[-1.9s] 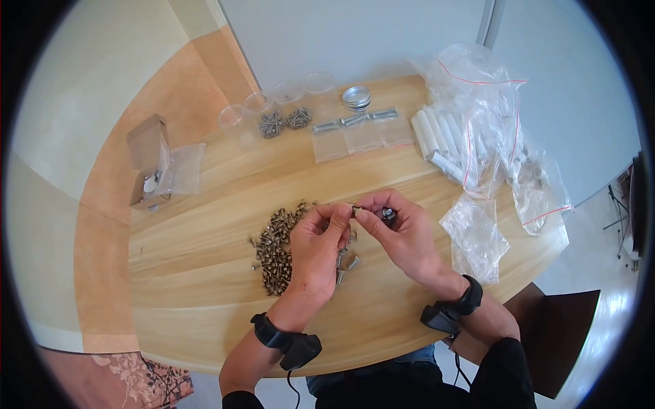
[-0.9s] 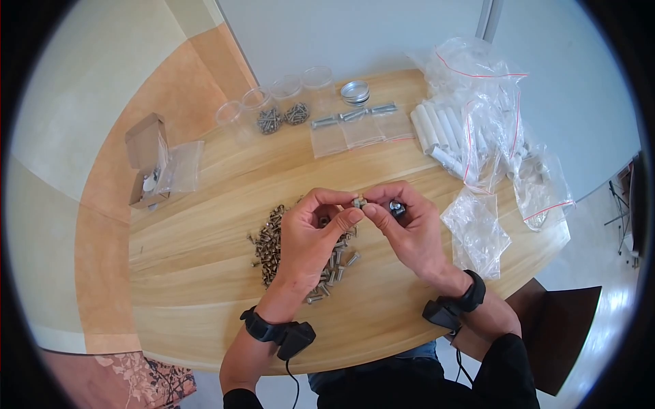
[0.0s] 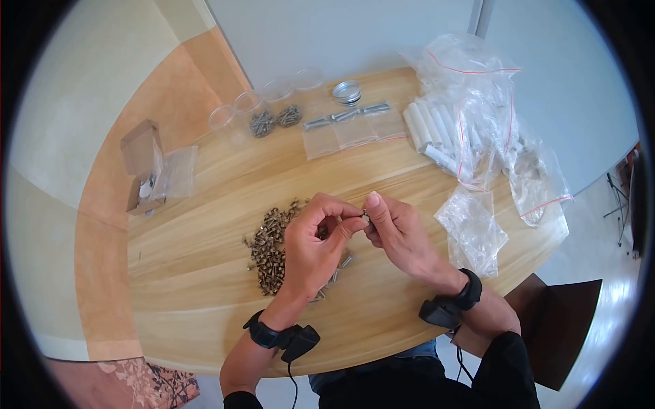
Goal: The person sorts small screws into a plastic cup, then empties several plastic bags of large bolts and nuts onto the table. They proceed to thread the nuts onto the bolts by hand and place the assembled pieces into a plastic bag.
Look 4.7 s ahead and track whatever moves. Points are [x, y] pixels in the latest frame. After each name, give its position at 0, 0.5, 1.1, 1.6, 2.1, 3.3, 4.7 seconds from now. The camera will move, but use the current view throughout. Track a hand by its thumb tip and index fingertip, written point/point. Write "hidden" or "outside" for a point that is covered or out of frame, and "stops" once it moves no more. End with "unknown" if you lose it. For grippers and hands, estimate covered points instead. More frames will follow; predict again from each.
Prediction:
silver hex nut: [366, 218] [364, 208] [364, 210] [366, 211] [364, 211] [360, 211] [350, 191]
left hand: [365, 222]/[356, 215] [361, 218]/[359, 200] [358, 220]/[360, 201] [359, 222]/[359, 202] [357, 224]/[359, 203] [357, 225]/[357, 203] [340, 198]/[343, 187]
right hand: [368, 195]/[364, 229] [371, 194]/[369, 218] [366, 201]/[375, 213] [370, 195]/[372, 213] [369, 196]/[372, 212] [366, 203]/[373, 218] [347, 237]/[347, 239]

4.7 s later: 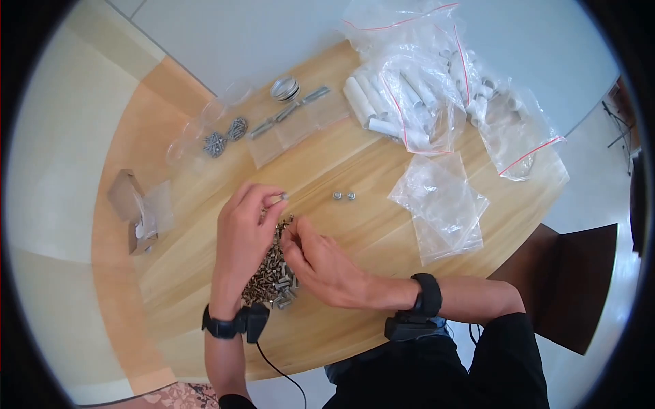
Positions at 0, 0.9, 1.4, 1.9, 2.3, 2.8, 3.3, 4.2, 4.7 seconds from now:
silver hex nut: [283, 196] [357, 137] [357, 137] [359, 118] [352, 148] [341, 190] [257, 191] [267, 198] [272, 202]
handful of silver nuts and bolts: hidden hidden hidden hidden hidden [377, 150] [331, 178] [323, 183] [320, 189]
left hand: [277, 204]/[277, 194] [286, 132]/[292, 141] [350, 123]/[341, 105] [359, 130]/[349, 121] [332, 138]/[330, 135] [341, 192]/[339, 182] [254, 188]/[254, 173] [282, 200]/[274, 183] [286, 204]/[276, 183]
right hand: [289, 243]/[293, 243] [292, 220]/[286, 233] [309, 198]/[304, 204] [312, 186]/[309, 194] [348, 148]/[332, 154] [386, 113]/[369, 111] [304, 175]/[302, 168] [297, 188]/[296, 177] [293, 196]/[295, 182]

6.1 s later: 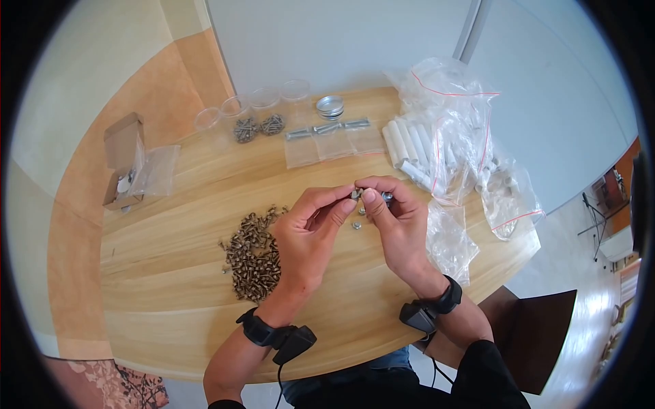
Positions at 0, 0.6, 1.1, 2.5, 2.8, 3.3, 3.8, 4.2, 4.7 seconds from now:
handful of silver nuts and bolts: [386, 198] [384, 200] hidden hidden hidden hidden [381, 218] hidden hidden
left hand: [350, 205]/[346, 186] [348, 206]/[347, 187] [357, 212]/[357, 194] stops
right hand: [362, 194]/[357, 184] [359, 196]/[358, 184] [368, 188]/[369, 201] [376, 186]/[364, 204] [375, 186]/[365, 212] [377, 188]/[367, 217] [378, 185]/[369, 210] stops

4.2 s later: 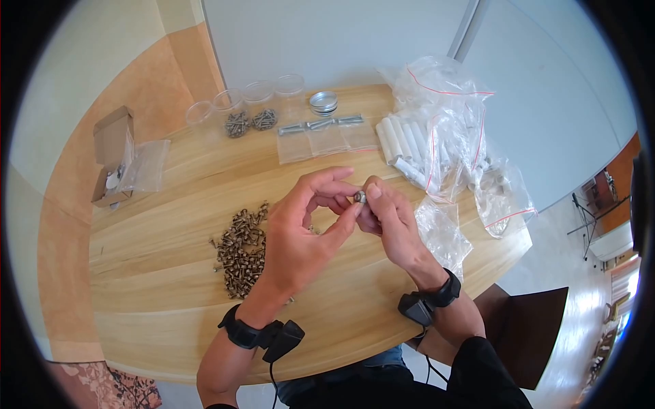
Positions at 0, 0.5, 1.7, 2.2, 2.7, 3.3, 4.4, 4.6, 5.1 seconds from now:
handful of silver nuts and bolts: hidden hidden hidden hidden hidden hidden [493, 212] [474, 213] [423, 213]
small clear zip bag: [444, 235] [444, 235] [444, 235] [444, 235] [444, 235] [444, 235] [440, 210] [400, 220] [365, 220]
left hand: [355, 211]/[347, 170] [355, 210]/[348, 171] [356, 214]/[356, 182] [350, 209]/[345, 182] [341, 212]/[347, 197] [332, 145]/[340, 122] [404, 238]/[416, 218] [378, 229]/[385, 210] [354, 219]/[350, 208]
right hand: [375, 182]/[365, 208] [375, 185]/[364, 207] [369, 185]/[357, 213] [372, 179]/[354, 208] [347, 217]/[367, 197] [345, 193]/[350, 189] [480, 216]/[468, 223] [428, 224]/[424, 205] [401, 230]/[391, 219]

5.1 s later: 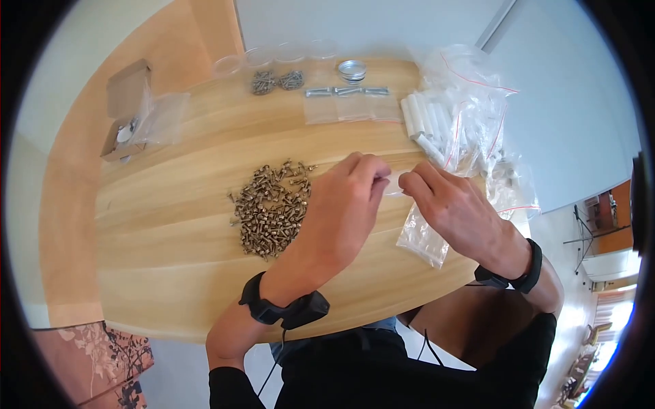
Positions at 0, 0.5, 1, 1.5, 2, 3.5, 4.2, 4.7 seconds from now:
handful of silver nuts and bolts: [444, 188] [398, 180] [374, 195] [376, 187] [374, 207] [282, 94] stops
small clear zip bag: [393, 186] [392, 187] [379, 182] [386, 169] [389, 181] [291, 115] [283, 118] [283, 118]
left hand: [383, 184]/[381, 173] [378, 174]/[373, 175] [367, 164]/[362, 163] [343, 112]/[330, 116] [384, 174]/[373, 167] [291, 139]/[291, 113] [296, 276]/[294, 244] [318, 284]/[305, 253]
right hand: [424, 200]/[418, 189] [402, 191]/[398, 172] [383, 171]/[388, 159] [414, 154]/[408, 145] [459, 178]/[465, 166] [439, 251]/[445, 236] [414, 253]/[416, 241] [350, 254]/[328, 238]

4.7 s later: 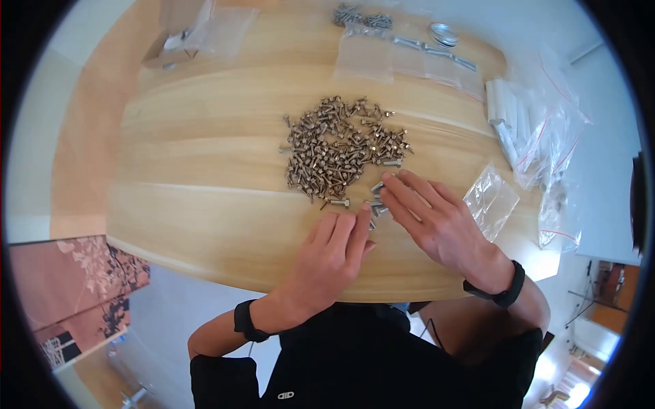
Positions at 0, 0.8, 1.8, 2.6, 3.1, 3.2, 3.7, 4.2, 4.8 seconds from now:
clear zip bag: [489, 202] [489, 202] [492, 215] [473, 141] [456, 95] [448, 110] [453, 130] [456, 127] [459, 132]
bunch of silver bolts: [379, 199] [398, 209] [423, 208] [486, 229] [441, 221] [437, 219] [441, 207] [456, 196] [503, 202]
left hand: [363, 245]/[363, 205] [367, 248]/[353, 199] [427, 249]/[453, 208] [489, 188]/[485, 167] [459, 122]/[470, 108] [452, 128]/[458, 115] [448, 135]/[450, 126] [450, 131]/[447, 126] [455, 136]/[454, 131]
right hand: [409, 221]/[392, 195] [425, 247]/[433, 194] [482, 248]/[485, 238] [495, 194]/[508, 184] [419, 253]/[455, 187] [414, 249]/[444, 189] [435, 217]/[456, 207] [452, 204]/[464, 202] [509, 174]/[497, 181]

